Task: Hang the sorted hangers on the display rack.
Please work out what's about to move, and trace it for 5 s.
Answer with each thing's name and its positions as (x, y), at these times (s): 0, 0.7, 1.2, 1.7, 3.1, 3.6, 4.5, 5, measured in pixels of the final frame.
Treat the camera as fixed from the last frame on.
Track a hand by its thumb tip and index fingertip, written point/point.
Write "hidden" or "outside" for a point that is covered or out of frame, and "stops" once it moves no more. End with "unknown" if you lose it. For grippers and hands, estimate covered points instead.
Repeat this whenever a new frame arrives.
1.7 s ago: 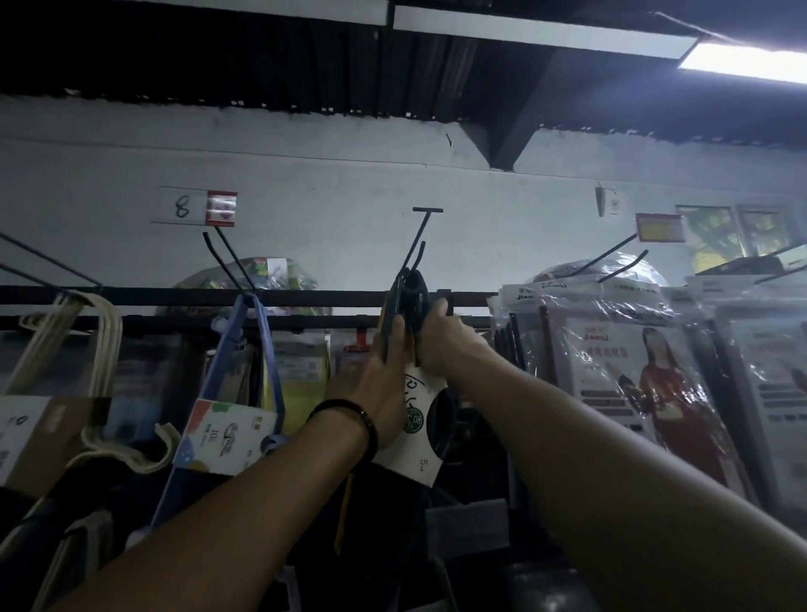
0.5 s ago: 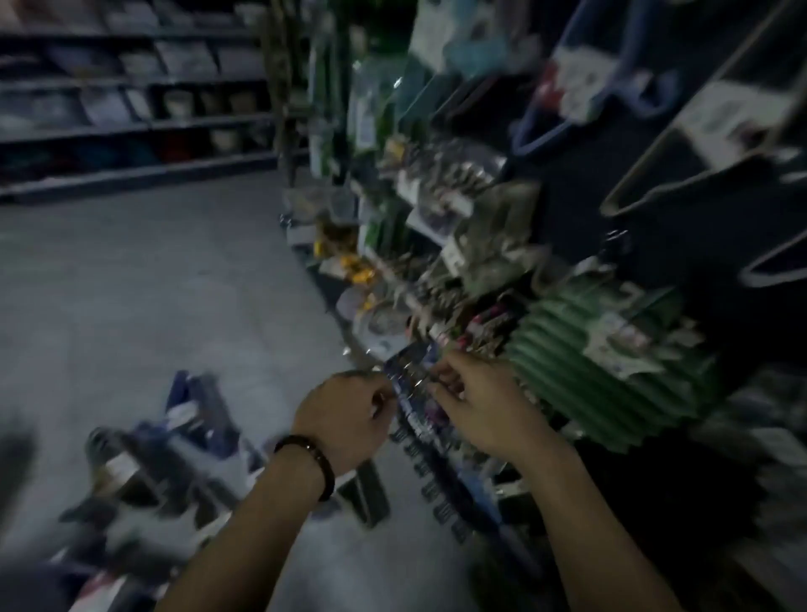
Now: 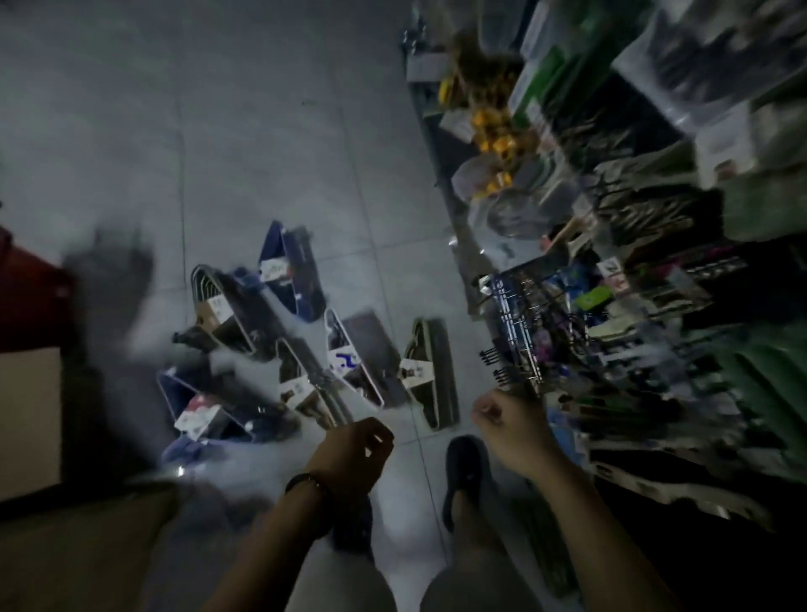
olive green hanger bundle: (419, 372) (417, 374) (421, 370) (414, 349) (794, 335) hidden hidden hidden
left hand: (388, 440)/(393, 436) (421, 400)/(409, 395) (426, 386)/(421, 386) (402, 362)/(399, 354) outside unknown
right hand: (474, 415)/(473, 418) (430, 392)/(431, 393) (436, 385)/(436, 387) (426, 360)/(432, 355) outside unknown

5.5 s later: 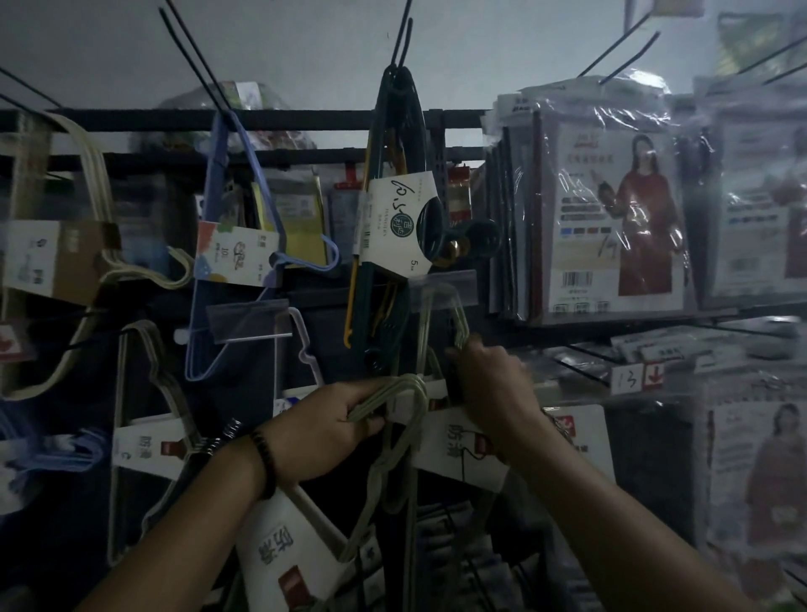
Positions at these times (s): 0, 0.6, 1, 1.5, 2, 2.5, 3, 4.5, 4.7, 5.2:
olive green hanger bundle: (309, 543) (353, 522) (379, 519) (439, 491) (443, 481) (442, 437) (426, 414) hidden hidden hidden
left hand: (382, 416)/(415, 378) (397, 394)/(414, 372) (399, 382)/(414, 354) (437, 390)/(430, 341) (421, 398)/(424, 332) (439, 440)/(419, 372) (424, 488)/(422, 461) unknown
right hand: (463, 365)/(466, 360) (435, 359)/(436, 359) (447, 341)/(445, 376) (465, 404)/(467, 397) (458, 370)/(471, 373) (439, 346)/(455, 356) (431, 358)/(457, 348) unknown

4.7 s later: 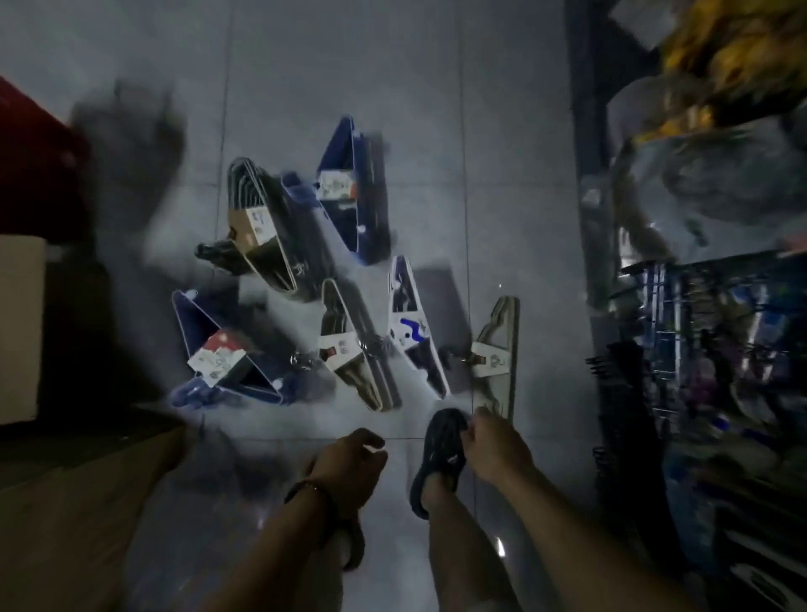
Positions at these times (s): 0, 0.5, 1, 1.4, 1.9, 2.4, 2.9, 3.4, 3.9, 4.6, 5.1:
pink and blue hanger bundle: (410, 329) (409, 330) (404, 326) (401, 307) (484, 202) hidden hidden hidden hidden hidden hidden
left hand: (382, 449)/(383, 438) (419, 369)/(400, 367) (413, 349)/(413, 348) (402, 349)/(391, 327) (501, 267)/(411, 101) unknown
right hand: (463, 426)/(471, 425) (433, 359)/(436, 356) (432, 362)/(432, 360) (414, 357)/(415, 357) (581, 246)/outside unknown

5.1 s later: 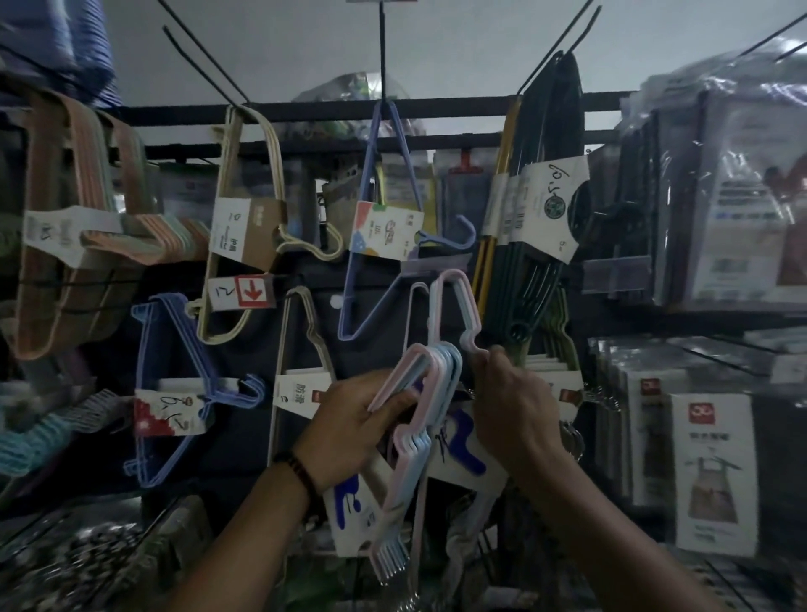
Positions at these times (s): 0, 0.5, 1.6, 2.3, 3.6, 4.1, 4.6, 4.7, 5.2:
pink and blue hanger bundle: (397, 480) (388, 470) (379, 495) (439, 467) (416, 404) (421, 399) stops
left hand: (409, 386)/(417, 398) (403, 385)/(413, 395) (384, 371)/(383, 382) (437, 382)/(433, 325) (397, 439)/(399, 426) outside unknown
right hand: (481, 364)/(482, 368) (453, 370)/(455, 366) (428, 388)/(425, 397) (460, 387)/(466, 376) (438, 362)/(452, 339) outside unknown

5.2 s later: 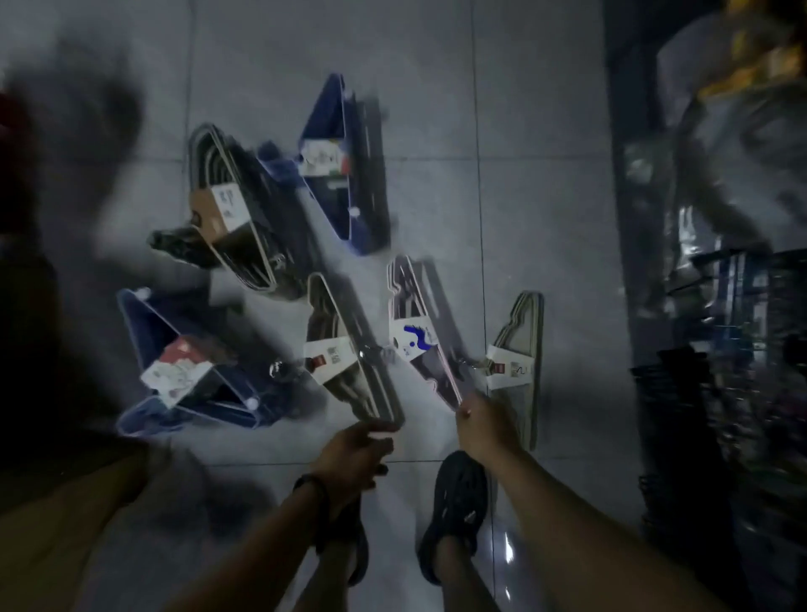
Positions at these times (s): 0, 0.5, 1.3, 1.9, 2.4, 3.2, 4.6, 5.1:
pink and blue hanger bundle: (416, 337) (414, 336) (417, 326) (432, 355) hidden hidden hidden hidden
left hand: (392, 445)/(397, 431) (410, 403)/(408, 397) (422, 358)/(409, 370) (410, 398)/(372, 383) unknown
right hand: (461, 408)/(462, 411) (439, 383)/(462, 367) (455, 384)/(460, 381) (520, 421)/(530, 360) unknown

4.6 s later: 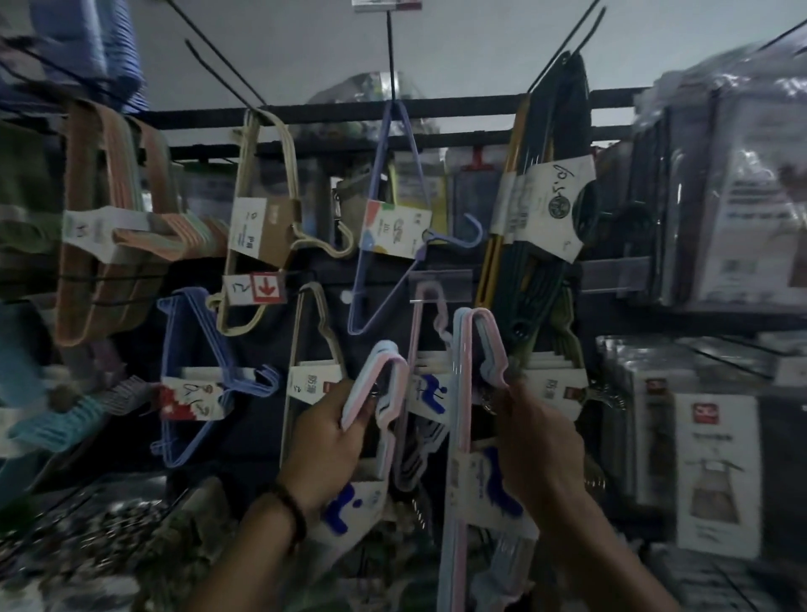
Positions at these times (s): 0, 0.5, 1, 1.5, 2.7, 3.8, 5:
pink and blue hanger bundle: (410, 492) (389, 488) (363, 494) (368, 493) (443, 434) (442, 425) hidden
left hand: (372, 393)/(378, 405) (403, 406)/(419, 373) (399, 390)/(421, 361) (391, 382)/(404, 368) (434, 397)/(426, 335) (432, 422)/(425, 350) unknown
right hand: (504, 394)/(501, 387) (480, 369)/(479, 348) (459, 362)/(457, 339) (441, 349)/(446, 339) (478, 358)/(476, 361) (453, 360)/(464, 343) unknown

